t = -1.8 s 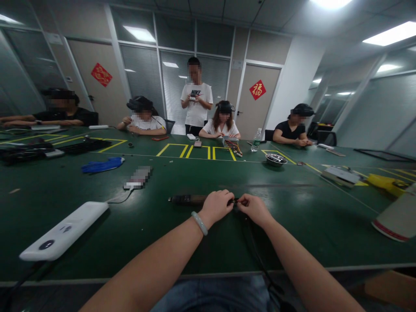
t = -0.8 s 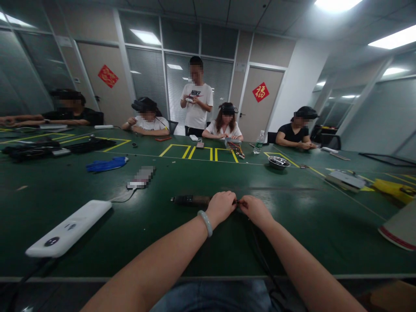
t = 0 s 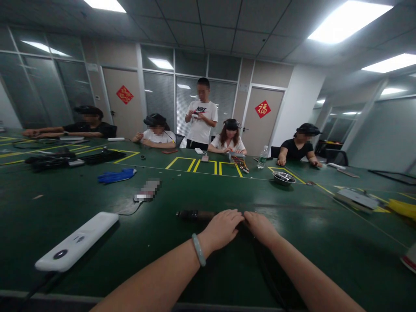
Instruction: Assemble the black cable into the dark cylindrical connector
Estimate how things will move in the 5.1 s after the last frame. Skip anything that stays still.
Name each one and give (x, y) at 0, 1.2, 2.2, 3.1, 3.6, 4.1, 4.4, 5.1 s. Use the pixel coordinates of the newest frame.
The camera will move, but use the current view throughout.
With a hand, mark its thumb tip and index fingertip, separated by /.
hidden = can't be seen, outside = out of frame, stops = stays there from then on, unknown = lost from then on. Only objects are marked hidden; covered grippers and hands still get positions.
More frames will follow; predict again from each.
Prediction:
dark cylindrical connector tool: (210, 217) hidden (316, 228) (308, 222) (240, 213) (215, 220) (214, 221) (208, 218)
black cable: (269, 269) hidden (373, 283) (369, 280) (310, 259) (275, 248) (265, 237) (265, 264)
left hand: (239, 230)/(246, 219) (234, 237)/(236, 221) (230, 243)/(238, 225) (233, 236)/(236, 220) (240, 229)/(240, 205) (234, 220)/(236, 205) (238, 233)/(237, 209) (227, 226)/(228, 214)

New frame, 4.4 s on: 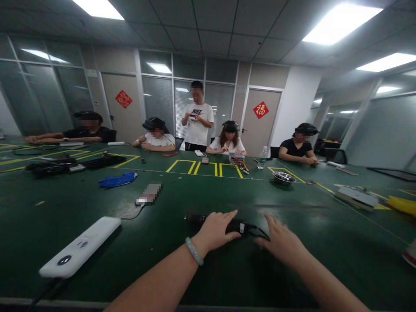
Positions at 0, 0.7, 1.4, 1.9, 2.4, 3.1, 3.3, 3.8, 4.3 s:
black cable: (266, 237) (267, 265) (270, 273) (269, 275) (270, 273) (271, 278) (271, 278) (271, 277) (271, 273)
left hand: (240, 234)/(238, 210) (228, 228)/(229, 215) (241, 227)/(241, 219) (242, 224)/(239, 221) (242, 224)/(240, 221) (242, 224)/(240, 221) (242, 224)/(240, 220) (241, 223)/(239, 221) (240, 227)/(240, 220)
right hand: (257, 237)/(263, 217) (249, 240)/(250, 239) (242, 225)/(244, 231) (249, 220)/(248, 219) (248, 222)/(244, 221) stops

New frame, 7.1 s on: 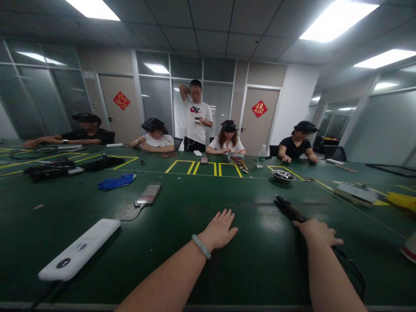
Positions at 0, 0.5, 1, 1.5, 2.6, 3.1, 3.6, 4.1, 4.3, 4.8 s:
dark cylindrical connector tool: (300, 218) (269, 205) (225, 218) (223, 219) (214, 217) stops
black cable: (353, 267) (330, 260) (286, 248) (276, 239) (266, 266) (265, 265) (273, 267) (276, 272) stops
right hand: (297, 220)/(309, 222) (273, 212)/(276, 209) (238, 223)/(233, 214) (274, 239)/(285, 228) (246, 232)/(247, 237) (250, 224)/(251, 224) (257, 227)/(256, 227) (256, 225)/(255, 226) stops

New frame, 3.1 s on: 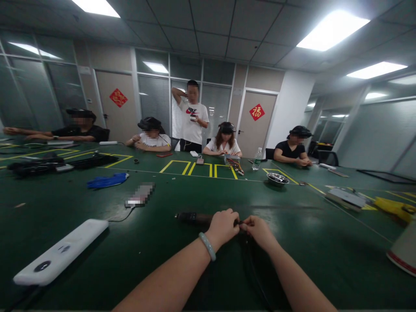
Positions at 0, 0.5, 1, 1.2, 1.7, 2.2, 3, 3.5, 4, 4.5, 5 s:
dark cylindrical connector tool: (207, 219) (208, 219) (209, 219) (209, 219) (209, 219) (209, 220) (208, 220) (208, 220) (216, 218) (292, 226) (294, 225)
black cable: (255, 269) (264, 271) (266, 276) (267, 278) (267, 277) (267, 277) (269, 276) (268, 273) (272, 267) (312, 275) (340, 275)
left hand: (240, 226)/(237, 222) (240, 227)/(239, 224) (241, 227)/(240, 223) (241, 226)/(240, 223) (241, 225)/(240, 223) (241, 226)/(240, 223) (239, 226)/(239, 224) (239, 227)/(240, 221) (234, 246)/(242, 232) (228, 241)/(228, 223) (225, 236)/(227, 222)
right hand: (242, 226)/(244, 226) (249, 230)/(248, 230) (248, 227)/(248, 228) (249, 225)/(249, 226) (247, 226)/(247, 226) (247, 225)/(247, 227) (246, 224)/(243, 224) (247, 223)/(243, 221) (251, 221)/(251, 222) (330, 260)/(333, 271) (233, 228)/(234, 213)

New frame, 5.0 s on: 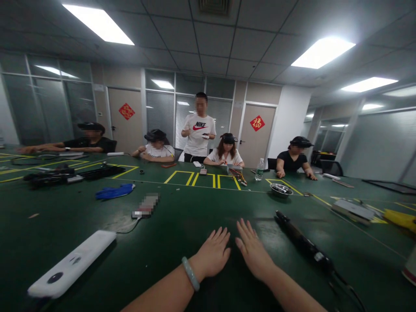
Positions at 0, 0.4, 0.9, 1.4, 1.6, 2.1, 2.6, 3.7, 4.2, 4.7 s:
dark cylindrical connector tool: (302, 239) (302, 239) (302, 239) (297, 237) (294, 235) (214, 243) (209, 244) (212, 239) stops
black cable: (351, 293) (351, 293) hidden hidden hidden (274, 263) (259, 257) (267, 288) (270, 287) (269, 283)
right hand: (239, 241)/(239, 225) (227, 248)/(227, 229) (293, 233)/(310, 224) (302, 242)/(310, 250) (299, 243)/(306, 250) (238, 255)/(230, 237) (252, 266)/(256, 240) (254, 263)/(259, 272) (249, 256)/(251, 263) (249, 245)/(251, 248)

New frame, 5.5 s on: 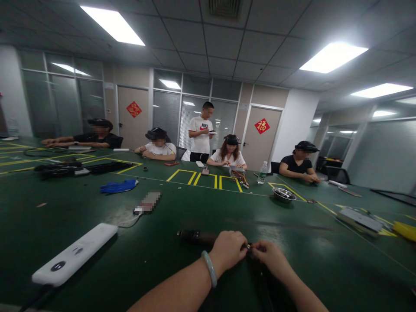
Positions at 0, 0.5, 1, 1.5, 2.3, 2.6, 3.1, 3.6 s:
black cable: (267, 288) (268, 290) (268, 289) (268, 290) outside outside outside (276, 311)

